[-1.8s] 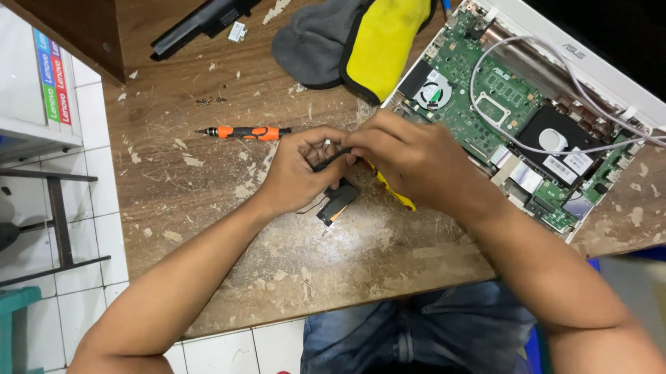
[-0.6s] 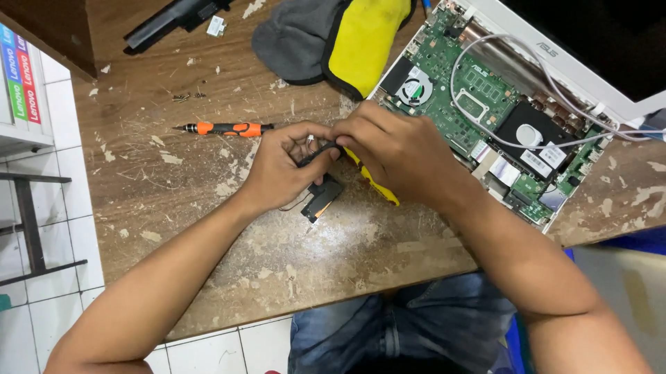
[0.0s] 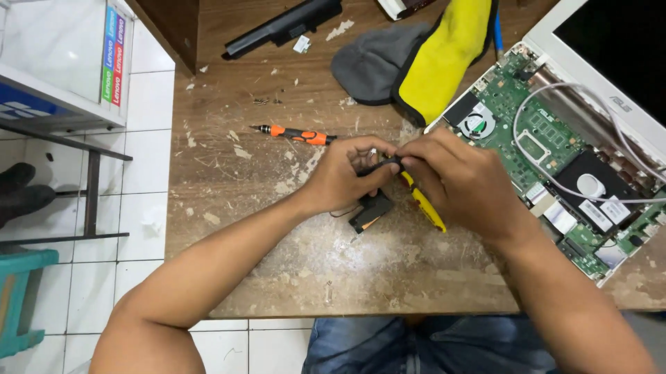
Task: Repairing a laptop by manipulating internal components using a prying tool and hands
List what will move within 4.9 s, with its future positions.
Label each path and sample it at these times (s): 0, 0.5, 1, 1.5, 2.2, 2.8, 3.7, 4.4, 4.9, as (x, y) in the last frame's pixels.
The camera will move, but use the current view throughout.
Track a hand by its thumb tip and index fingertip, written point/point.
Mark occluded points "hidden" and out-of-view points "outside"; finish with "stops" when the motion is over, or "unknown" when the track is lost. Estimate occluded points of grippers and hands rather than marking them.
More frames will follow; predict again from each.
right hand: (402, 157)/(398, 154) (406, 154)/(403, 150) (410, 151)/(405, 149) (402, 156)/(398, 151) (396, 159)/(384, 155) (396, 156)/(393, 155) (403, 153)/(394, 148) (399, 157)/(394, 163) (406, 147)/(402, 148)

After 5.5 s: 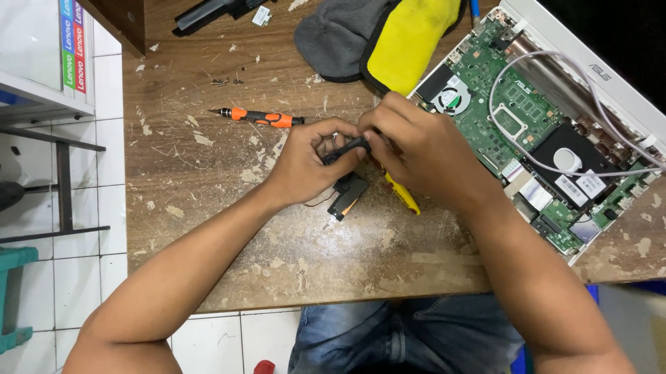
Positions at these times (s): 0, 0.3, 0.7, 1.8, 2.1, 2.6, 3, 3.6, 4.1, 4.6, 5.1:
black prying tool: hidden hidden hidden (382, 119) (388, 116) (387, 118) (388, 117) (396, 111) (399, 112) (400, 110) (394, 110)
left hand: (361, 153)/(363, 139) (363, 148)/(364, 134) (361, 149)/(361, 132) (359, 145)/(352, 129) (359, 149)/(350, 131) (361, 153)/(352, 134) (358, 153)/(350, 134) (364, 153)/(353, 138) (365, 156)/(359, 135) (368, 154)/(362, 141) (367, 157)/(360, 147)
right hand: (369, 133)/(363, 133) (366, 134)/(361, 132) (366, 135)/(362, 131) (370, 138)/(366, 125) (370, 139)/(367, 125) (371, 144)/(366, 128) (370, 142)/(369, 126) (372, 137)/(376, 122) (372, 139)/(379, 124) (375, 135)/(375, 121) (375, 131)/(372, 119)

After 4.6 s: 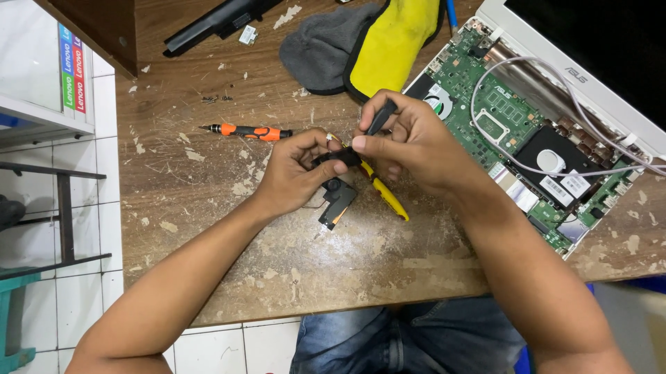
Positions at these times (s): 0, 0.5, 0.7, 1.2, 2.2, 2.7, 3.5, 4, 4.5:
right hand: (356, 145)/(356, 131) (356, 140)/(353, 129) (354, 141)/(350, 131) (351, 144)/(349, 131) (353, 143)/(353, 130) (356, 134)/(352, 130) (357, 129)/(349, 125) (366, 122)/(363, 116) (352, 141)/(355, 128)

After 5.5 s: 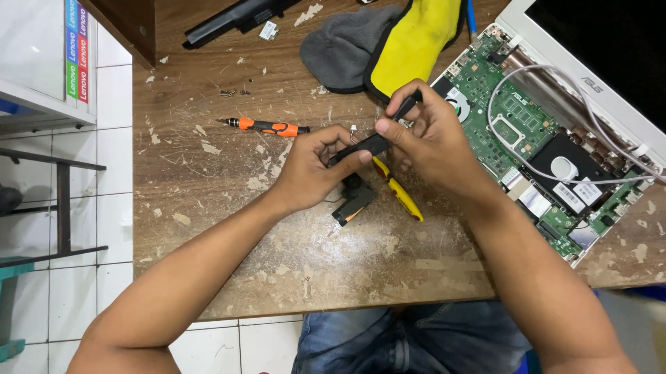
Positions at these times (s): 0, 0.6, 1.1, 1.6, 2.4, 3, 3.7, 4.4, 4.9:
black prying tool: (403, 109) (410, 106) (407, 108) (405, 115) (409, 114) (431, 100) (408, 116) (401, 119) (395, 122)
left hand: (368, 156)/(363, 151) (367, 151)/(362, 148) (366, 154)/(361, 149) (366, 152)/(362, 148) (367, 153)/(362, 151) (363, 153)/(350, 158) (366, 162)/(357, 163) (368, 165)/(359, 167) (367, 164)/(364, 158)
right hand: (379, 127)/(388, 115) (389, 119)/(391, 111) (384, 121)/(389, 113) (379, 138)/(387, 122) (378, 140)/(391, 123) (396, 121)/(415, 108) (383, 130)/(389, 130) (376, 134)/(383, 130) (372, 138)/(374, 129)

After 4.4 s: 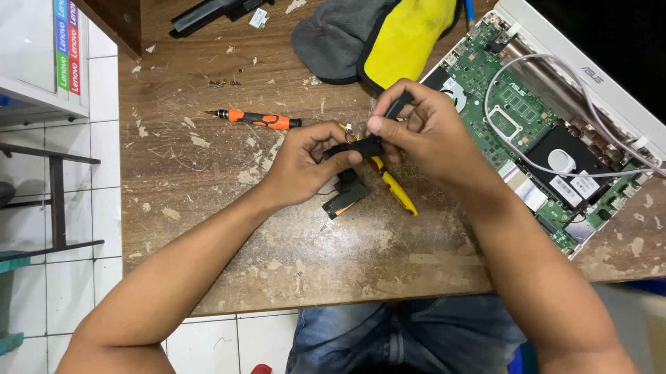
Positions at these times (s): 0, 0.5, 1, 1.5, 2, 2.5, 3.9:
left hand: (361, 157)/(351, 159) (360, 156)/(356, 150) (360, 154)/(357, 149) (361, 154)/(358, 149) (362, 153)/(359, 147) (360, 155)/(357, 150) (363, 149)/(359, 142)

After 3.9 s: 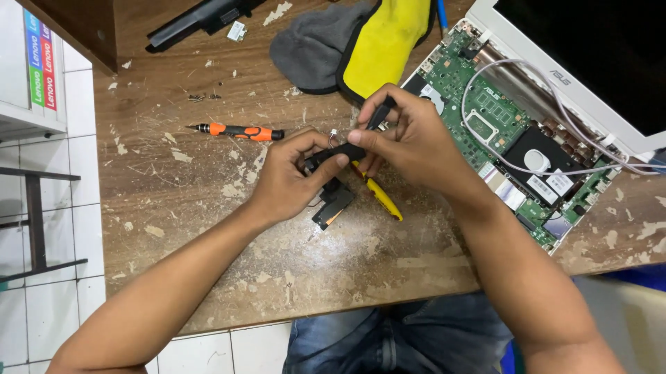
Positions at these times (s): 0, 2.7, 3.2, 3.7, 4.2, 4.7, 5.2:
black laptop speaker module: (335, 156) (336, 168) (349, 161) (344, 155) (343, 150) stops
black prying tool: (378, 116) (365, 125) (370, 122) (375, 114) (386, 106) (375, 115) (381, 112)
left hand: (346, 158)/(342, 151) (547, 334)/(475, 313) (354, 145)/(322, 139) (351, 157)/(347, 147) (348, 153)/(342, 146) (351, 155)/(343, 148) (349, 158)/(345, 141)
right hand: (351, 137)/(359, 126) (347, 149)/(352, 133) (350, 146)/(355, 129) (352, 135)/(358, 118) (361, 120)/(365, 115) (350, 121)/(354, 115) (351, 113)/(354, 112)

